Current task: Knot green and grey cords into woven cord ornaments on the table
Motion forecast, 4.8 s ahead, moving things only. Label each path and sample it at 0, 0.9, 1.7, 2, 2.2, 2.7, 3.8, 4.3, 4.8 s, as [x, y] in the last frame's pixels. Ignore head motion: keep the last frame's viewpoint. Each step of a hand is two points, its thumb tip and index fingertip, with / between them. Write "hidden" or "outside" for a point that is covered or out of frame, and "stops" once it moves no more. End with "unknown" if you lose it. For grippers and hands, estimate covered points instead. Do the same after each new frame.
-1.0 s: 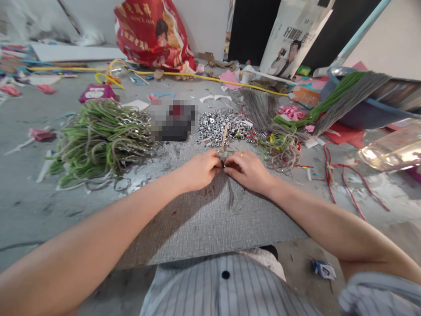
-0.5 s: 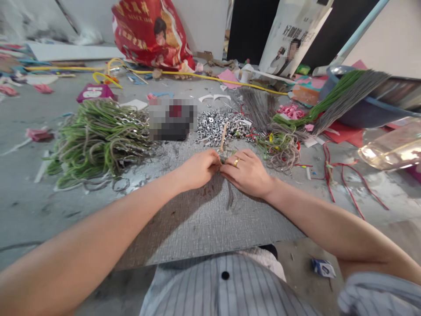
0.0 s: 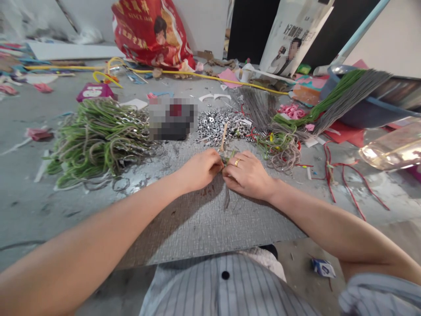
left hand: [217, 166]/[219, 172] [209, 166]/[217, 166] [216, 168]/[223, 152] [211, 165]/[222, 149] [214, 165]/[223, 150] [223, 174]/[221, 150] [221, 182]/[203, 155] [220, 180]/[211, 148] [223, 183]/[220, 156]
right hand: [224, 172]/[227, 175] [225, 199]/[234, 197] [224, 191]/[229, 189] [223, 188]/[229, 188] [224, 193]/[231, 192] [227, 173]/[224, 165] [223, 175]/[238, 156] [226, 170]/[230, 154] [223, 177]/[230, 156]

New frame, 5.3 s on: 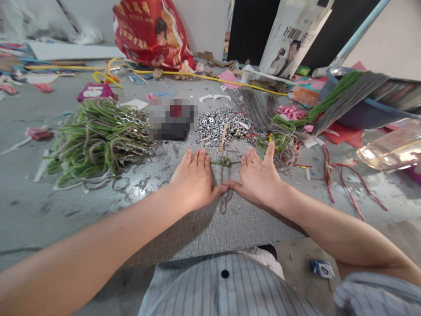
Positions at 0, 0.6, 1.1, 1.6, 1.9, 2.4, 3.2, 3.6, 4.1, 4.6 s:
left hand: [225, 186]/[209, 157] [221, 173]/[212, 160] [212, 166]/[213, 168] [205, 171]/[211, 167] [213, 170]/[212, 173] [215, 175]/[212, 179] [207, 178]/[206, 184] [206, 179]/[204, 186] [213, 169]/[203, 172] [210, 164]/[213, 160]
right hand: [224, 181]/[238, 162] [231, 164]/[238, 158] [231, 165]/[234, 166] [235, 163]/[235, 167] [237, 167]/[233, 170] [233, 170]/[234, 174] [239, 167]/[240, 168] [242, 166]/[247, 173] [228, 169]/[228, 159] [225, 164]/[224, 167]

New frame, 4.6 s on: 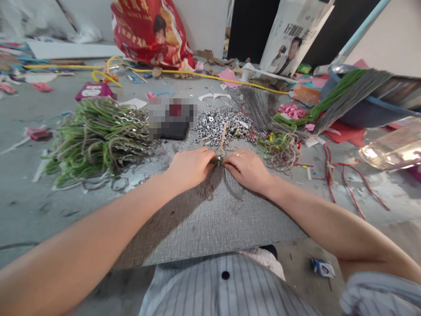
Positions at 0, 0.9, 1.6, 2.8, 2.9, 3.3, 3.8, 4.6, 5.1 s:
left hand: [210, 163]/[213, 160] [215, 162]/[213, 164] [206, 165]/[207, 168] [210, 167]/[209, 172] [210, 168]/[209, 172] [215, 166]/[209, 172] [201, 158]/[208, 158] [209, 162]/[215, 167] [211, 163]/[216, 170]
right hand: [224, 164]/[224, 166] [224, 164]/[225, 167] [230, 166]/[230, 167] [231, 170]/[234, 176] [231, 171]/[235, 177] [227, 167]/[233, 169] [246, 147]/[242, 148] [244, 149]/[244, 153] [236, 155]/[236, 161]

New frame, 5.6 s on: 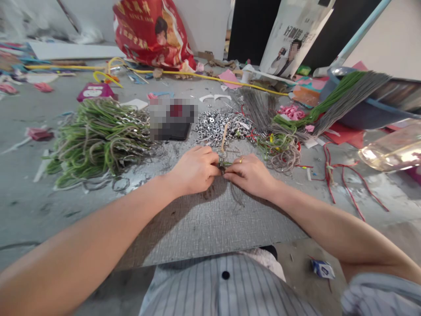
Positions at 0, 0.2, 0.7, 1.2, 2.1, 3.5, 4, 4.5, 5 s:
left hand: [215, 172]/[218, 177] [214, 171]/[218, 176] [208, 162]/[213, 170] [204, 157]/[211, 163] [230, 169]/[222, 174] [216, 174]/[215, 177] [214, 175]/[215, 175] [217, 172]/[216, 173] [217, 171]/[216, 175]
right hand: [223, 175]/[224, 177] [224, 175]/[224, 176] [234, 160]/[233, 165] [254, 167]/[257, 171] [228, 157]/[233, 163] [228, 174]/[225, 177] [230, 170]/[228, 174] [226, 170]/[225, 173] [225, 172]/[222, 170]

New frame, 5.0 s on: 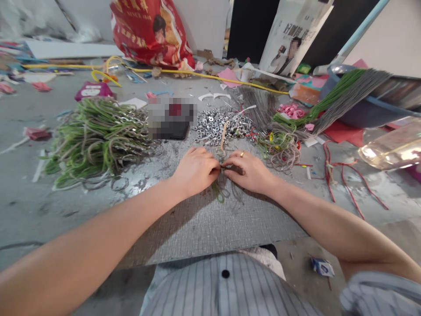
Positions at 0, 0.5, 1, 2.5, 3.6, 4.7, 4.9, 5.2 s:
green and grey cord ornament: [221, 168] [218, 169] [214, 170] [211, 169] [213, 171] [222, 161] [225, 162] [225, 163]
left hand: [216, 170]/[215, 174] [208, 169]/[207, 173] [190, 174]/[188, 179] [195, 159]/[200, 161] [212, 154]/[210, 162] [221, 167]/[230, 154] [222, 168]/[230, 157] [223, 166]/[226, 166]
right hand: [225, 171]/[221, 169] [223, 172]/[222, 170] [223, 172]/[222, 170] [217, 189]/[209, 176] [215, 181]/[219, 170] [229, 166]/[228, 169] [229, 163]/[229, 169] [231, 160]/[231, 169]

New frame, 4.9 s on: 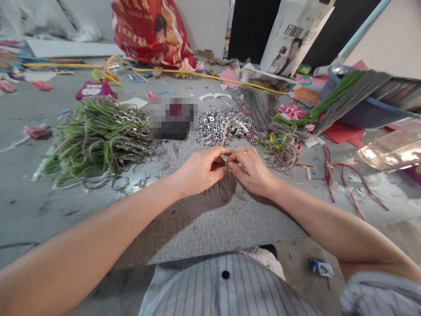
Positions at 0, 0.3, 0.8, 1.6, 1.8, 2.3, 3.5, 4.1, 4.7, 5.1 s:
left hand: [223, 168]/[231, 157] [224, 166]/[226, 166] [220, 166]/[222, 173] [216, 169]/[216, 173] stops
right hand: [229, 163]/[229, 169] [232, 160]/[232, 169] [230, 163]/[231, 170] [225, 173]/[223, 170] [224, 172]/[223, 170] [224, 170]/[225, 171] [229, 171]/[229, 174] [226, 173]/[228, 175] [229, 171]/[228, 176] [235, 168]/[234, 172]

